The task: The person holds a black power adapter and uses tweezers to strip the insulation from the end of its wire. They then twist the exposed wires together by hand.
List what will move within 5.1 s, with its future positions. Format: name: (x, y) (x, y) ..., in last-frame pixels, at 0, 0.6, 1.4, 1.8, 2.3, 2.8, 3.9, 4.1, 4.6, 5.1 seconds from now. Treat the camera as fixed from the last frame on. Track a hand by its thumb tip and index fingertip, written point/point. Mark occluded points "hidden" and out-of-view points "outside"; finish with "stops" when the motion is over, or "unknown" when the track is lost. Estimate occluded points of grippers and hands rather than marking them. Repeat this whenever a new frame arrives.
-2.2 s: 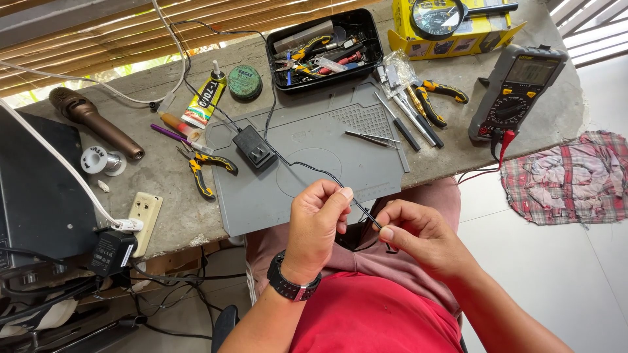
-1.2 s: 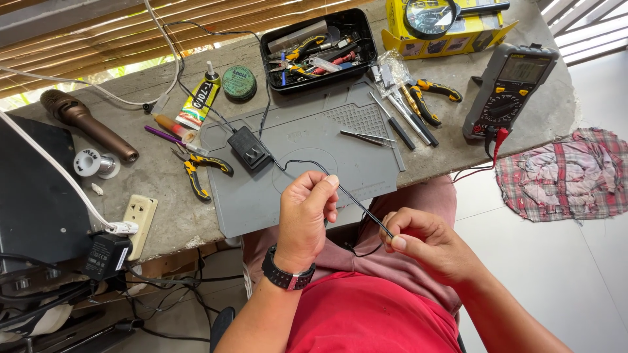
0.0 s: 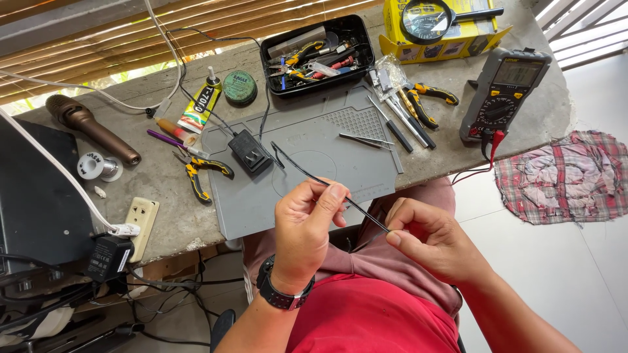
black power adapter cable: (353, 204) (350, 193) (364, 207) (344, 195) (362, 206) (349, 194) (355, 195) (349, 193) (341, 193) (367, 211)
left hand: (339, 186)/(344, 201) (374, 209)/(380, 214) (350, 193)/(360, 199) (370, 204)/(371, 206) (351, 190)/(352, 194) (380, 210)/(382, 212) (384, 213)/(386, 226) (370, 202)/(374, 216) (360, 199)/(363, 214) (356, 203)/(364, 211)
right hand: (388, 236)/(393, 240) (390, 232)/(391, 235) (395, 229)/(397, 236) (392, 231)/(394, 237) (400, 235)/(400, 243) (401, 233)/(404, 241) (400, 228)/(396, 235) (405, 233)/(399, 226) (437, 223)/(435, 221) (411, 274)/(414, 248)

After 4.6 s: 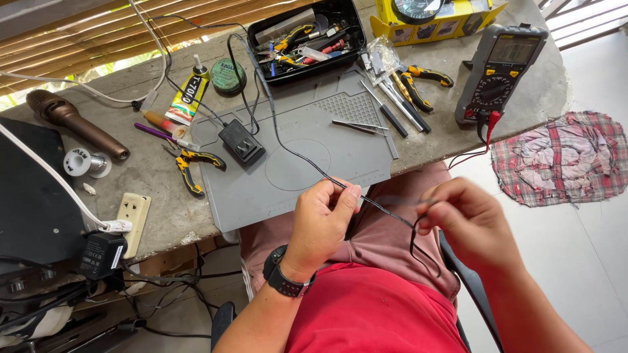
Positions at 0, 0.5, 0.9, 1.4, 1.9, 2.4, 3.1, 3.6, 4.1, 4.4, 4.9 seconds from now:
black power adapter cable: (336, 181) (362, 198) (356, 198) (349, 169) (367, 188) (351, 183) (345, 181) (345, 182) (353, 181) (355, 178) (365, 175)
left hand: (354, 186)/(358, 202) (350, 191)/(359, 198) (348, 186)/(352, 200) (369, 173)/(369, 189) (358, 173)/(357, 188) (326, 163)/(326, 176) (305, 156)/(309, 170) (299, 155)/(303, 167) (298, 152)/(303, 163) (300, 150)/(305, 161) (303, 142)/(306, 155)
right hand: (433, 207)/(431, 206) (408, 260)/(411, 234) (432, 198)/(422, 193) (376, 192)/(371, 189) (382, 200)/(381, 207) (392, 204)/(388, 212) (401, 209)/(397, 215) (409, 212)/(401, 218) (426, 209)/(413, 215) (435, 206)/(420, 214) (443, 205)/(431, 213)

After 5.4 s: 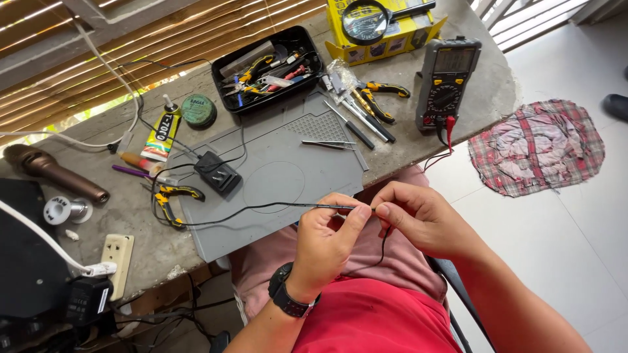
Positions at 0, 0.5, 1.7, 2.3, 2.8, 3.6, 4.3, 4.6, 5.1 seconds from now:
black power adapter cable: (314, 205) (310, 189) (324, 198) (321, 194) (318, 189) (304, 183) (322, 193) (329, 198) (323, 198)
left hand: (365, 208)/(368, 217) (354, 203)/(357, 213) (297, 182)/(296, 191) (281, 176)/(283, 186) (272, 173)/(274, 183) (323, 186)/(326, 191) (304, 181)/(306, 186) (305, 182)/(308, 187) (289, 177)/(292, 182)
right hand: (378, 207)/(373, 216) (371, 214)/(368, 226) (371, 211)/(363, 221) (374, 208)/(366, 216) (377, 208)/(369, 217) (350, 204)/(345, 210) (353, 205)/(351, 215) (358, 211)/(353, 218) (362, 213)/(355, 223)

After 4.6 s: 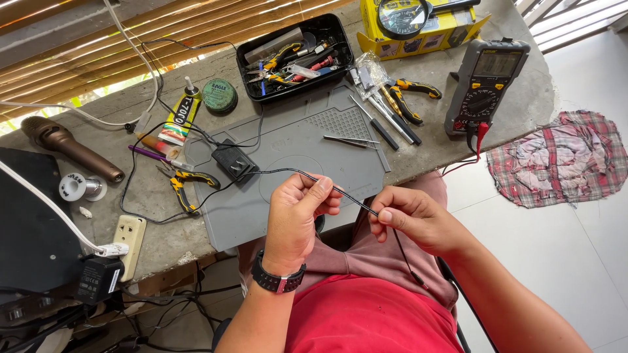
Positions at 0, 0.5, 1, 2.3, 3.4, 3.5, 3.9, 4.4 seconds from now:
black power adapter cable: (349, 197) (343, 196) (333, 173) (326, 178) (334, 194) (333, 193) (325, 193) (312, 175)
left hand: (327, 178)/(329, 183) (310, 171)/(311, 177) (365, 205)/(360, 200) (338, 184)/(334, 188) (301, 175)/(296, 180) (300, 175)/(295, 181) (280, 175)/(275, 181) (287, 188)/(298, 213)
right hand: (379, 213)/(373, 220) (383, 215)/(374, 224) (373, 203)/(367, 213) (370, 214)/(367, 219) (376, 212)/(375, 226) (375, 212)/(374, 226) (379, 209)/(377, 220) (393, 192)/(385, 192)

